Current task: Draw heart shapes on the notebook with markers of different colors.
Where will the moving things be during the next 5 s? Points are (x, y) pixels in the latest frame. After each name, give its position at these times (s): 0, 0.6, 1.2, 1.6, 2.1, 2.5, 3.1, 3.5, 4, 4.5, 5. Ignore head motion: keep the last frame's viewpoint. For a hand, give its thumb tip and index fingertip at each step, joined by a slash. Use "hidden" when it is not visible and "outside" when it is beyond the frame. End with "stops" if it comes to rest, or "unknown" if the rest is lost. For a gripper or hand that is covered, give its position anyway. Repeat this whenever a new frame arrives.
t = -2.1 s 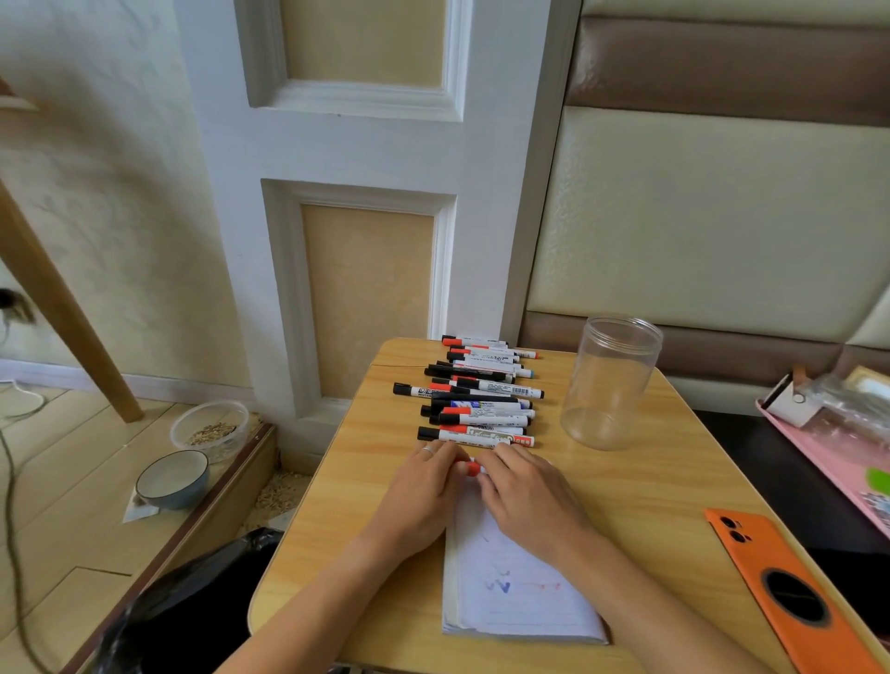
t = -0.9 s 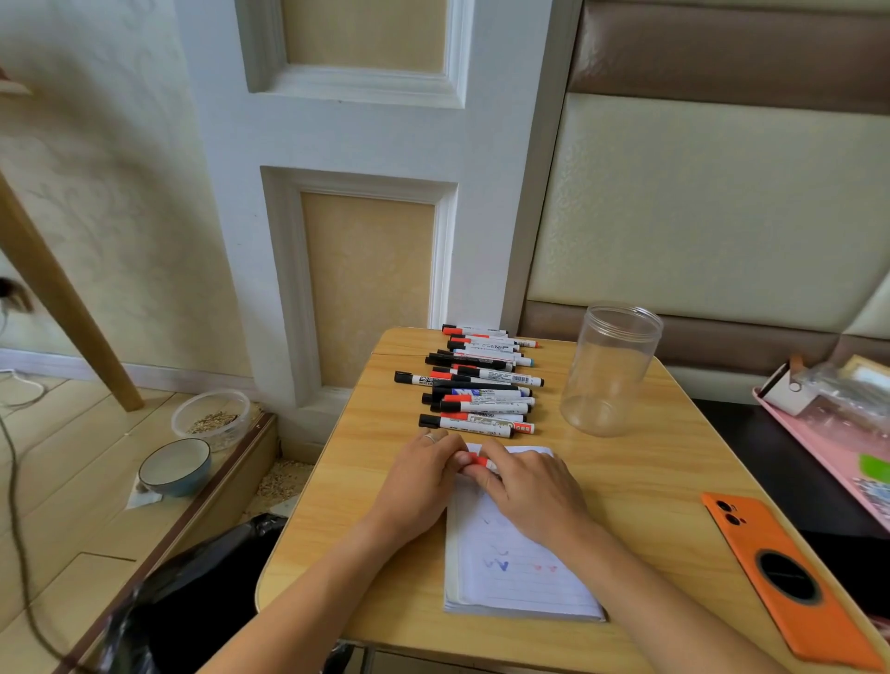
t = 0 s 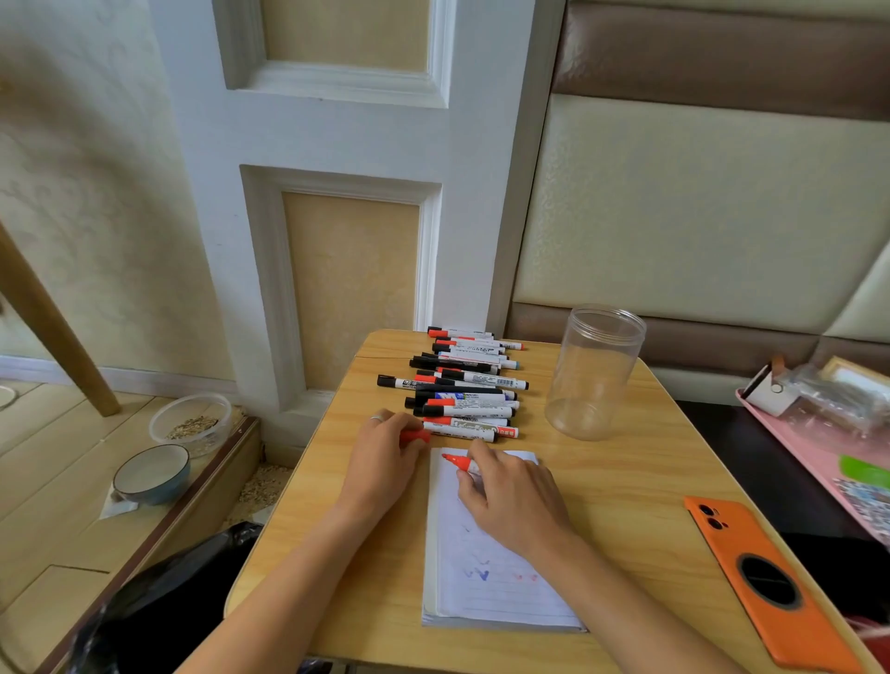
white marker with red tip: (476, 467) (485, 447) (489, 420) (499, 420) (522, 438) (518, 418) (519, 433) (512, 431) stops
left hand: (422, 436)/(425, 422) (474, 493)/(443, 464) (484, 491)/(459, 456) (491, 506)/(453, 476) (469, 525)/(478, 469) (477, 536)/(481, 469) (481, 544)/(481, 467) (478, 545)/(475, 465) (475, 545)/(474, 469) (473, 542)/(470, 468) (475, 556)/(470, 458)
right hand: (460, 466)/(473, 466) (486, 455)/(484, 446) (512, 423)/(489, 389) (473, 421)/(476, 424) (494, 425)/(486, 433) (483, 418)/(479, 418) (474, 426)/(482, 435) (469, 426)/(484, 438) (474, 427)/(478, 430) (476, 434)/(485, 442) (476, 431)/(486, 435)

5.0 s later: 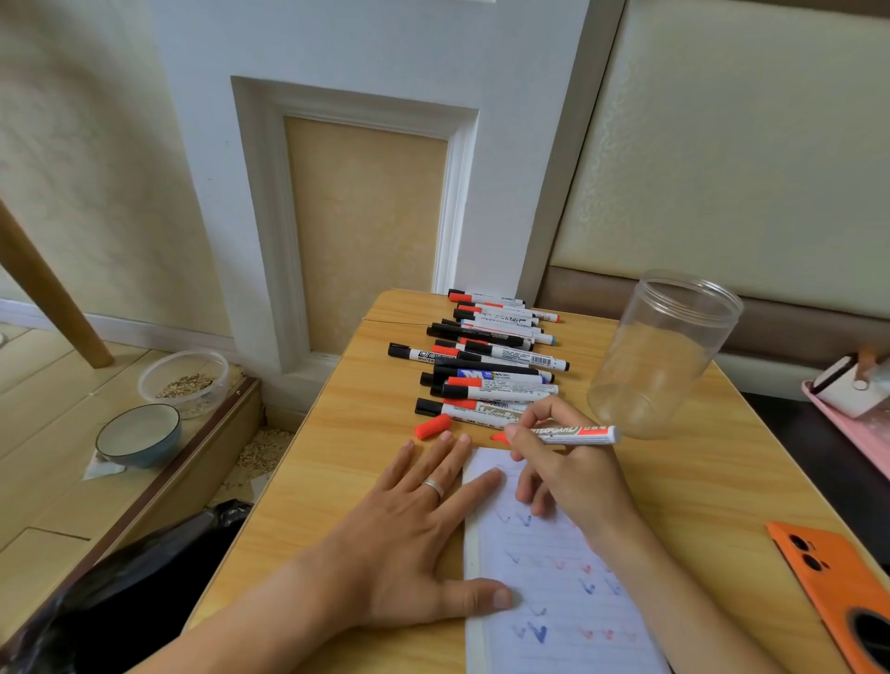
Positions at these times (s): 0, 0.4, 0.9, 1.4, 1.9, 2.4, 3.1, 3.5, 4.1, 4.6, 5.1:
white marker with red tip: (558, 435) (573, 422) (551, 439) (549, 440) (549, 438) (548, 440) (549, 438) (551, 439) (554, 441) (546, 444) (542, 446)
red marker cap: (432, 427) (432, 427) (432, 427) (432, 427) (432, 427) (432, 427) (432, 427) (432, 427) (438, 430) (456, 444) (461, 458)
left hand: (508, 593)/(503, 459) (509, 594)/(498, 461) (506, 593)/(494, 457) (507, 594)/(492, 455) (507, 590)/(495, 454) (506, 592)/(492, 454) (506, 593)/(492, 456) (508, 589)/(493, 455) (439, 437)/(439, 413) (444, 450)/(457, 434) (495, 460)/(494, 444)
right hand: (511, 424)/(524, 432) (524, 420)/(539, 430) (509, 439)/(524, 446) (508, 436)/(523, 447) (507, 440)/(523, 447) (507, 443)/(523, 449) (509, 439)/(522, 446) (509, 437)/(522, 447) (507, 434)/(524, 447) (496, 435)/(511, 442) (491, 442)/(501, 445)

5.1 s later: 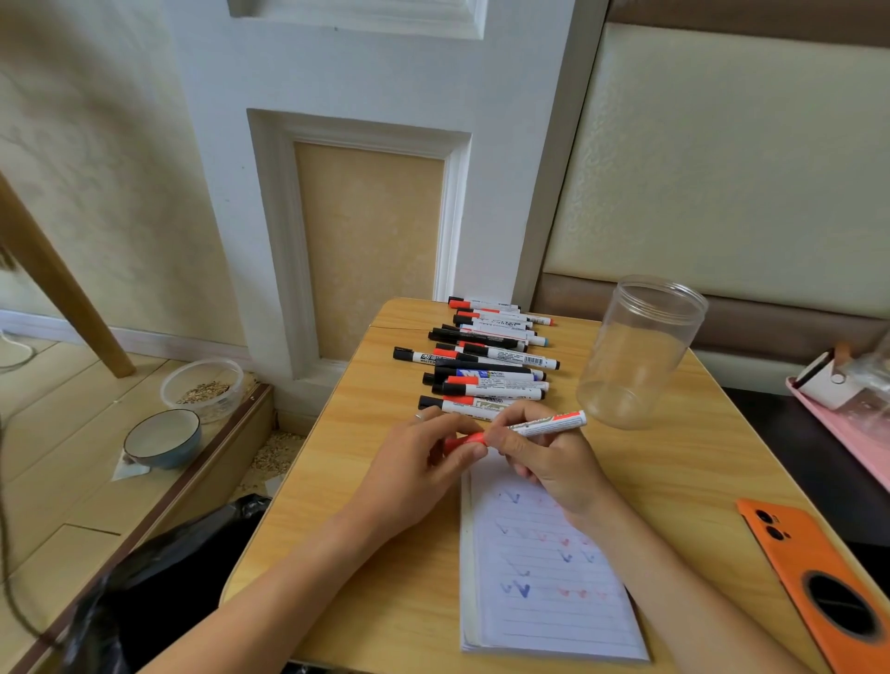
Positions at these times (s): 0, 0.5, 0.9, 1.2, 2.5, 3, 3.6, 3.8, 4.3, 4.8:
white marker with red tip: (526, 429) (491, 435) (485, 434) (486, 438) (565, 419) (630, 468) (652, 468) stops
red marker cap: (458, 443) (443, 441) (435, 441) (436, 441) (515, 406) (593, 438) (609, 430) stops
white marker with black tip: (467, 409) (467, 409) (467, 409) (467, 409) (467, 409) (467, 409) (467, 409) (467, 409) (467, 412) (506, 433)
black marker cap: (430, 403) (430, 403) (430, 403) (430, 403) (430, 403) (430, 403) (430, 403) (430, 403) (426, 406) (470, 417)
left hand: (487, 445)/(487, 432) (489, 454)/(488, 422) (475, 442)/(476, 438) (476, 442)/(473, 444) (503, 489)/(462, 432) (488, 486)/(460, 432) (488, 503)/(452, 428) stops
right hand: (484, 428)/(493, 432) (498, 416)/(500, 429) (480, 435)/(491, 432) (480, 435)/(491, 439) (582, 415)/(576, 417) (642, 492)/(653, 487) (533, 476)/(536, 468) (523, 422)/(519, 427) (479, 412)/(477, 406) (528, 453)/(529, 447)

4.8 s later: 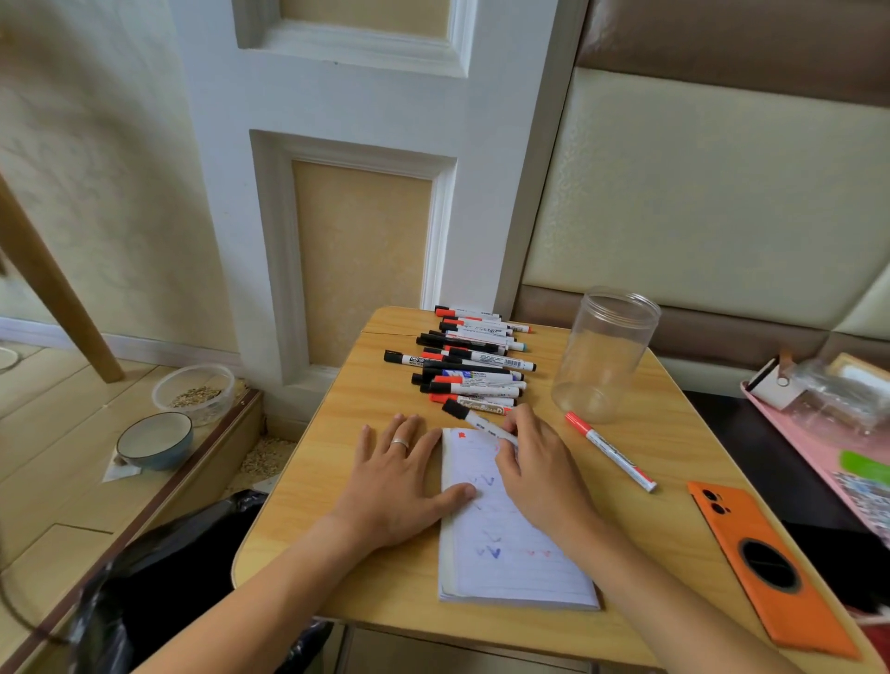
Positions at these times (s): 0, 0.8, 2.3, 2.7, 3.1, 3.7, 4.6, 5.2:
white marker with black tip: (487, 425) (473, 454) (483, 462) (498, 434) (511, 413) (518, 406) (516, 418) (515, 418)
black marker cap: (455, 409) (450, 449) (435, 421) (431, 415) stops
left hand: (472, 483)/(439, 421) (468, 452)/(469, 451) (446, 433)/(442, 406) (478, 490)/(464, 439) (481, 498)/(476, 448) (493, 515)/(475, 445) (480, 511)/(473, 439) (480, 512)/(473, 438)
right hand: (506, 441)/(507, 435) (478, 456)/(477, 456) (471, 460)/(491, 468) (505, 433)/(504, 449) (517, 404)/(497, 377) (485, 399)/(485, 399) (481, 416)/(493, 425) (480, 417)/(490, 425)

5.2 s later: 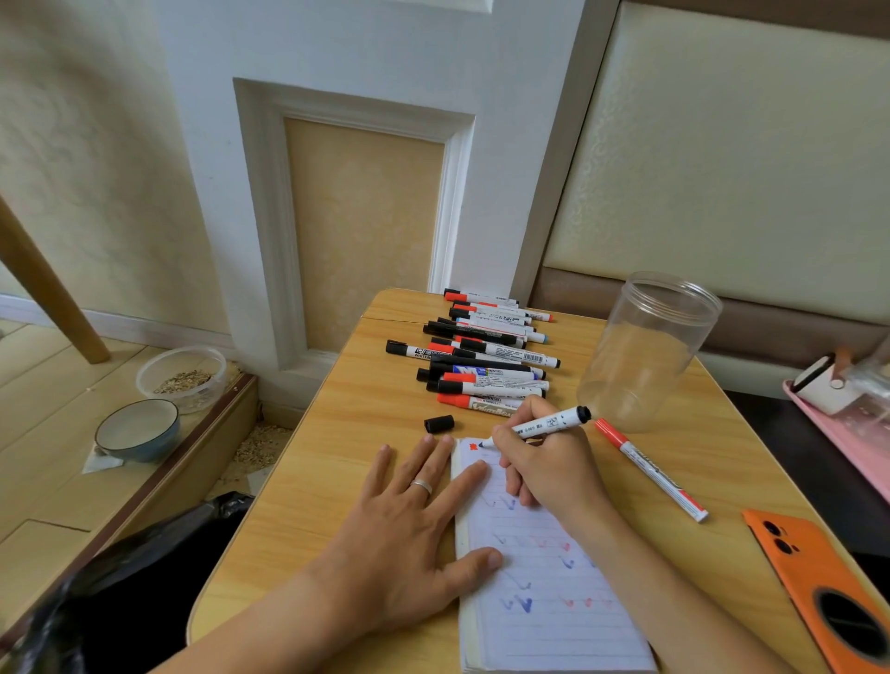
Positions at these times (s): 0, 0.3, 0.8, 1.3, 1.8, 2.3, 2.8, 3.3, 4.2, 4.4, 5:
white marker with black tip: (538, 427) (539, 426) (539, 426) (538, 426) (542, 425) (550, 423) (548, 430) (541, 419) (490, 437) (479, 442) (476, 442)
black marker cap: (438, 424) (438, 424) (438, 424) (438, 424) (438, 424) (438, 424) (439, 428) (453, 432) (433, 442) (423, 448) (420, 447)
left hand: (500, 551)/(491, 456) (498, 550)/(489, 455) (500, 552)/(482, 449) (499, 551)/(479, 448) (500, 551)/(479, 448) (500, 543)/(481, 447) (434, 432)/(447, 416) (445, 435)/(461, 424) (474, 444)/(464, 431) (475, 453)/(480, 421) (473, 443)/(475, 433)
right hand: (498, 427)/(511, 436) (500, 427)/(510, 436) (498, 428)/(509, 436) (497, 425)/(506, 435) (503, 425)/(511, 435) (507, 424)/(517, 437) (502, 423)/(514, 433) (489, 423)/(493, 426) (510, 409)/(500, 426) (488, 420)/(489, 433) (478, 430)/(477, 430)

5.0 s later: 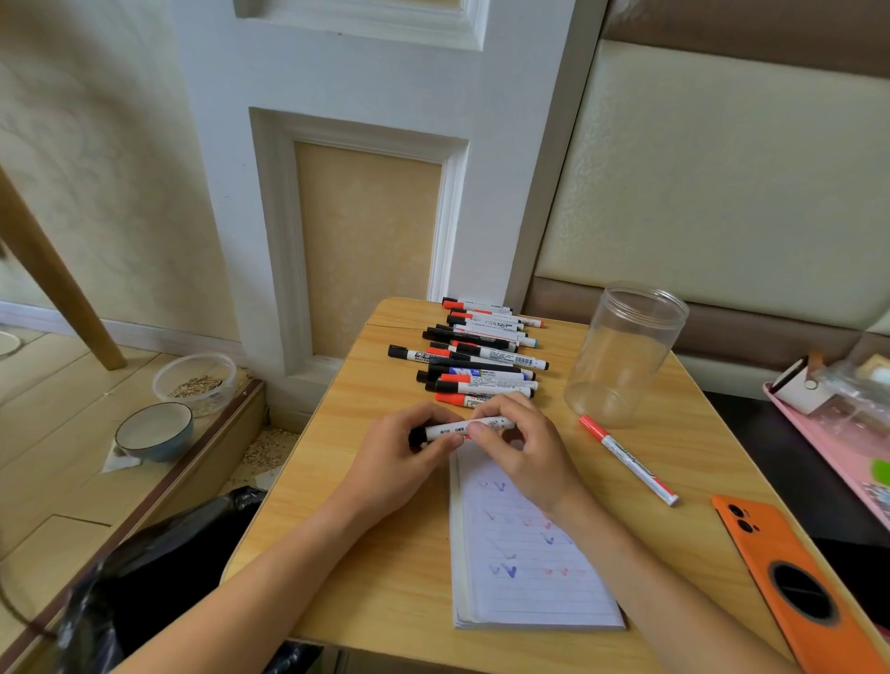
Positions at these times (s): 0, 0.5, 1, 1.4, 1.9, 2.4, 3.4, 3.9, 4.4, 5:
white marker with black tip: (466, 428) (476, 409) (582, 443) (598, 462) (610, 473) stops
black marker cap: (419, 436) (437, 393) (546, 415) (567, 432) stops
white marker with black cap: (480, 388) (480, 388) (480, 388) (480, 388) (480, 388) (474, 392) (481, 455) (473, 462) (466, 466) (482, 472)
left hand: (466, 433)/(468, 425) (483, 484)/(412, 387) (483, 490)/(462, 414) (484, 491)/(461, 414) (479, 485)/(456, 415) (476, 481)/(455, 415) (465, 459)/(465, 416) (459, 453)/(445, 470) (460, 455)/(446, 475) (459, 453)/(458, 464)
right hand: (470, 423)/(469, 423) (486, 413)/(484, 411) (586, 450)/(587, 441) (596, 470)/(605, 461) (517, 413)/(508, 412) (484, 407)/(483, 385) (498, 464)/(488, 451) (472, 465)/(471, 457) (460, 474)/(476, 472) (458, 471)/(491, 476)

